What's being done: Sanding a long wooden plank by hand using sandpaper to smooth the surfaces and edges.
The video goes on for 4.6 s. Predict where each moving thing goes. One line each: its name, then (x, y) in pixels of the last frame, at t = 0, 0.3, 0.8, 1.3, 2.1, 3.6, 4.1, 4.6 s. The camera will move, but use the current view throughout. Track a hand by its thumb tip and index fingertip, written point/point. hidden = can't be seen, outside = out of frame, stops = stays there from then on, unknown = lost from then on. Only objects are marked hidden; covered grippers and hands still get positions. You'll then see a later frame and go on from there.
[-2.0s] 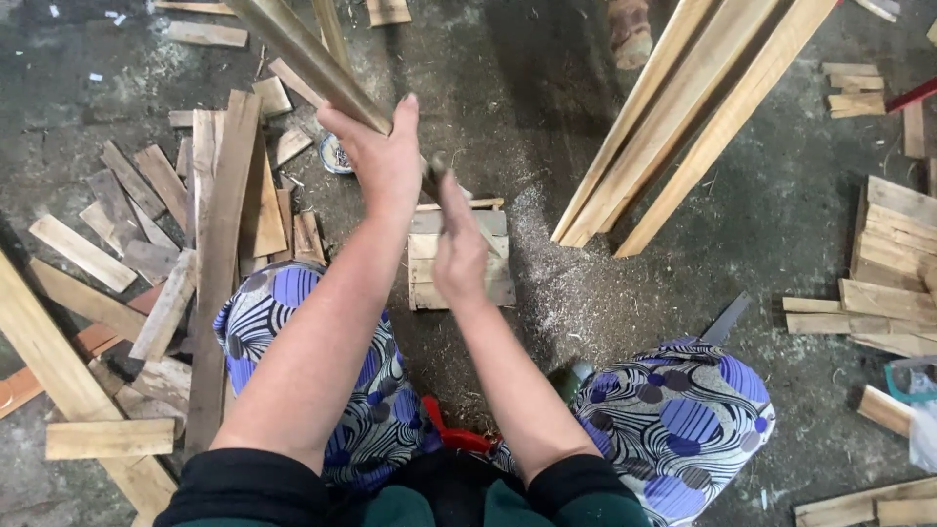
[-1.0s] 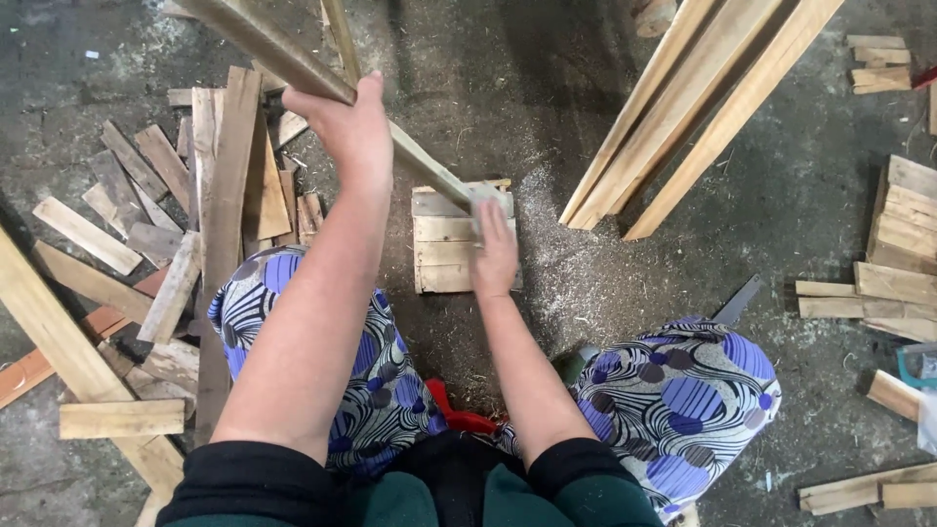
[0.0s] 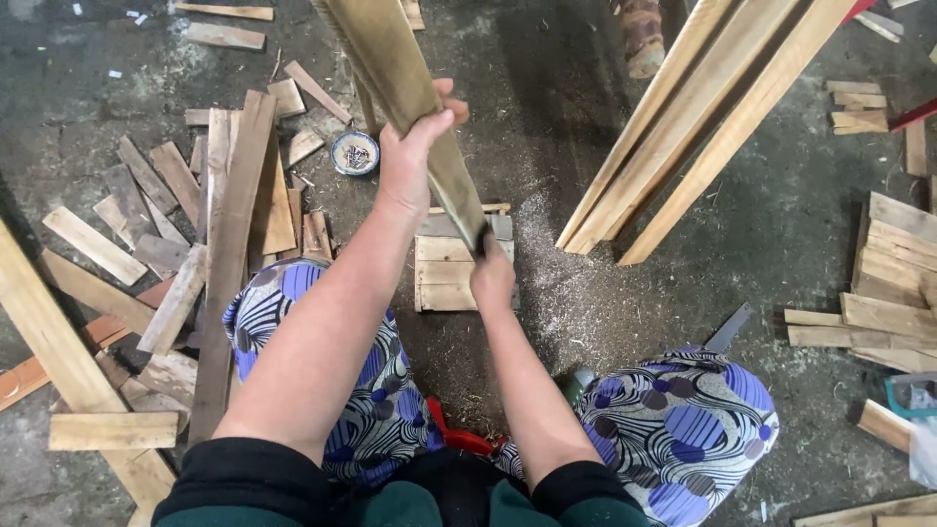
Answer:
long wooden plank: (413, 100) (447, 110) (554, 150) (493, 207) (451, 131) (414, 137) (395, 113) (393, 117)
brown sandpaper piece: (485, 239) (484, 183) (512, 245) (473, 240) (481, 226) (522, 209) (461, 190) (463, 202)
left hand: (447, 116)/(448, 84) (496, 152)/(488, 99) (489, 210)/(498, 174) (481, 217)/(487, 189) (478, 161)/(449, 78) (413, 89)/(411, 68) (430, 103)/(424, 71) (426, 101)/(417, 66)
right hand: (488, 248)/(485, 230) (474, 214)/(489, 177) (517, 253)/(554, 214) (488, 229)/(485, 221) (510, 204)/(481, 201) (519, 234)/(533, 206) (470, 243)/(455, 193) (471, 223)/(461, 196)

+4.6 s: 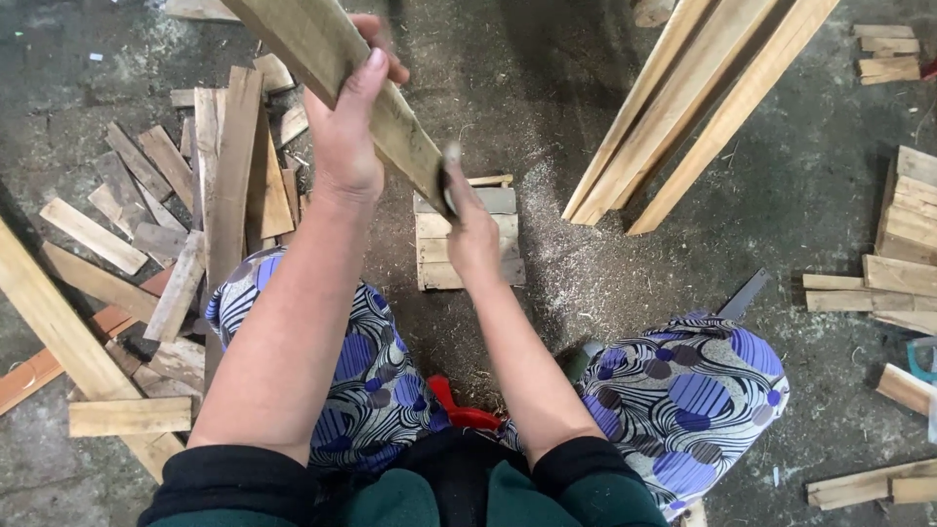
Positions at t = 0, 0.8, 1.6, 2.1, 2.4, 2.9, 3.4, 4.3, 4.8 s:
long wooden plank: (351, 85) (346, 67) (312, 43) (338, 90) (344, 91) (296, 65) (312, 57) (347, 68) (369, 67)
brown sandpaper piece: (448, 176) (440, 162) (451, 194) (461, 211) (468, 228) (450, 201) (413, 147) (466, 209) (450, 152)
left hand: (386, 65)/(372, 25) (377, 64)/(376, 20) (353, 40)/(336, 1) (333, 41)/(320, 11) (330, 37)/(321, 20) (310, 29)/(295, 6) (356, 43)/(334, 10) (391, 85)/(381, 20) (387, 103)/(404, 22)
right hand: (457, 197)/(446, 169) (451, 197)/(442, 160) (458, 214)/(452, 179) (468, 237)/(462, 209) (475, 247)/(474, 219) (452, 221)/(451, 190) (436, 220)/(416, 159) (474, 228)/(471, 189) (470, 186)/(459, 131)

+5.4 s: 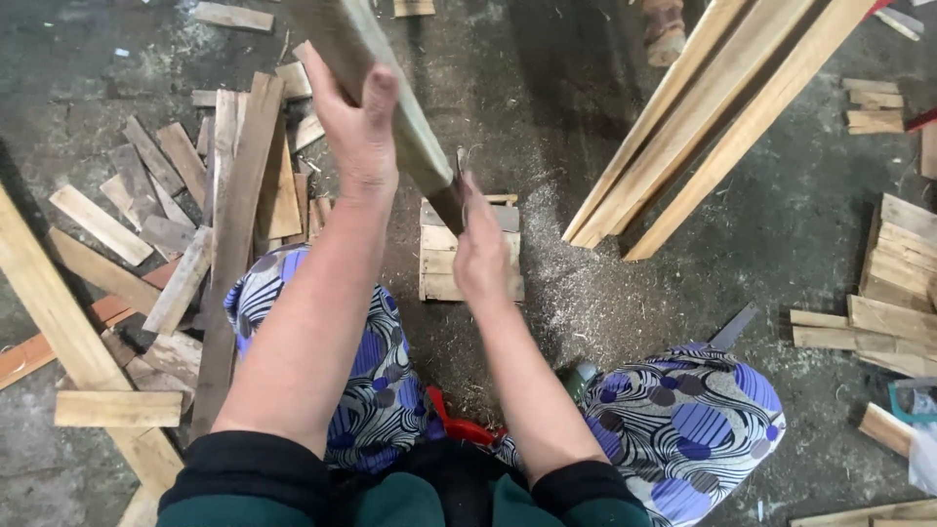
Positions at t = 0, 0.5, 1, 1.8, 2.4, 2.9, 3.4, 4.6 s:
long wooden plank: (384, 81) (365, 109) (377, 113) (401, 121) (404, 93) (409, 90) (405, 62) (354, 97)
brown sandpaper piece: (457, 190) (469, 251) (483, 245) (489, 245) (467, 181) (485, 242) (481, 254) (540, 254)
left hand: (388, 78)/(355, 36) (359, 79)/(338, 21) (375, 92)/(359, 17) (405, 110)/(408, 33) (424, 109)/(430, 29) (424, 108)/(428, 28) (423, 61)/(456, 62) (269, 15)/(303, 3)
right hand: (472, 218)/(470, 182) (480, 271)/(471, 236) (482, 250)/(485, 226) (490, 251)/(497, 226) (468, 199)/(475, 160) (486, 261)/(491, 226) (485, 279)/(485, 251) (529, 267)/(539, 252)

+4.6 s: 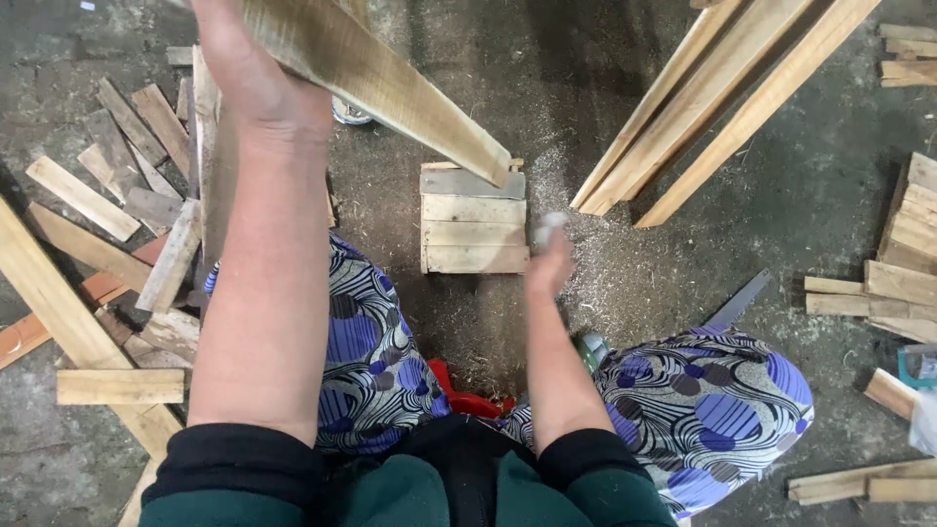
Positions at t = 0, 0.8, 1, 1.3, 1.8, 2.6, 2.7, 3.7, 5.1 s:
long wooden plank: (344, 66) (417, 17) (431, 22) (441, 31) (469, 41) (453, 39) (451, 41) (454, 44) (476, 55)
brown sandpaper piece: (548, 228) (530, 198) (505, 170) (485, 134) (493, 142) (487, 187) (490, 182) (487, 173) (497, 202)
left hand: outside (432, 23)/outside (457, 35)/outside (462, 41)/(484, 25) (493, 63)/(509, 33) (483, 54)/(495, 37) (486, 57)/(495, 37) (484, 58)/(504, 46) (498, 78)/(537, 60)
right hand: (537, 243)/(547, 227) (526, 225)/(531, 198) (506, 212)/(512, 170) (479, 196)/(480, 133) (475, 204)/(489, 141) (479, 215)/(495, 170) (484, 206)/(499, 157) (470, 194)/(496, 146) (486, 225)/(515, 171)

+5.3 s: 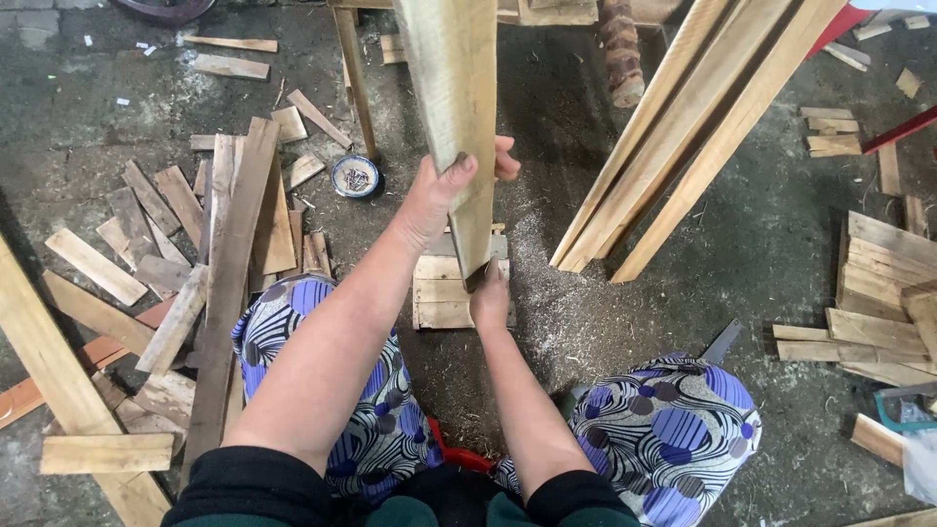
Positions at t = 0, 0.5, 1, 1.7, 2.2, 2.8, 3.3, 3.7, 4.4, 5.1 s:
long wooden plank: (463, 132) (478, 143) (490, 138) (445, 121) (424, 115) (412, 122) (449, 129) (466, 129) (470, 122) (437, 118)
brown sandpaper piece: (477, 275) (487, 232) (490, 233) (465, 205) (474, 269) (463, 234) (478, 207) (480, 225) (478, 224) (466, 217)
left hand: (480, 151)/(510, 138) (499, 172)/(521, 161) (513, 182)/(518, 169) (478, 146)/(478, 138) (453, 133)/(464, 130) (437, 129)/(451, 127) (478, 159)/(486, 151) (495, 171)/(500, 159) (497, 167)/(498, 153) (461, 135)/(472, 135)
right hand: (483, 283)/(493, 255) (485, 246)/(505, 190) (486, 241)/(501, 196) (462, 258)/(461, 207) (471, 283)/(475, 255) (460, 263)/(465, 223) (475, 221)/(482, 171) (476, 235)/(487, 179) (472, 231)/(482, 181) (458, 262)/(465, 221)

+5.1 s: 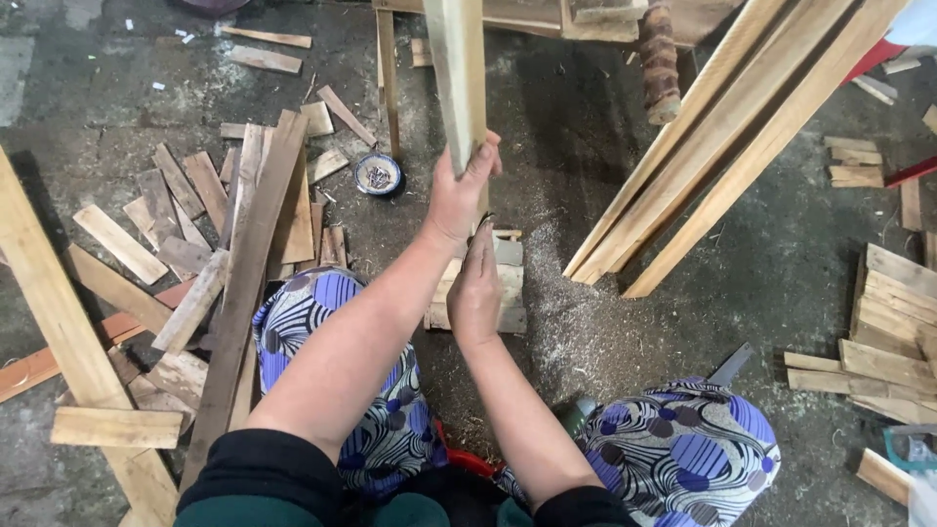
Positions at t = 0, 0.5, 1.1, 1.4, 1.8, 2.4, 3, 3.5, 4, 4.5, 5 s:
long wooden plank: (466, 124) (466, 132) (462, 135) (483, 140) (465, 137) (467, 133) (456, 130) (455, 135) (471, 146) (472, 135) (406, 124)
brown sandpaper piece: (483, 222) (503, 241) (482, 275) (494, 229) (477, 270) (485, 233) (479, 226) (477, 226) (484, 261) (480, 282) (451, 230)
left hand: (489, 143)/(498, 143) (490, 148)/(503, 152) (482, 146)/(504, 148) (499, 156)/(525, 153) (478, 145)/(509, 140) (486, 146)/(507, 147) (479, 139)/(490, 139) (478, 142)/(490, 140) (492, 155)/(507, 152) (488, 147)/(504, 143) (458, 136)/(402, 100)
right hand: (471, 267)/(482, 227) (487, 269)/(506, 233) (469, 286)/(490, 257) (505, 221)/(493, 195) (464, 284)/(491, 251) (470, 263)/(489, 221) (472, 268)/(483, 223) (469, 252)/(485, 210) (470, 264)/(497, 232) (482, 289)/(492, 271) (469, 261)/(458, 217)

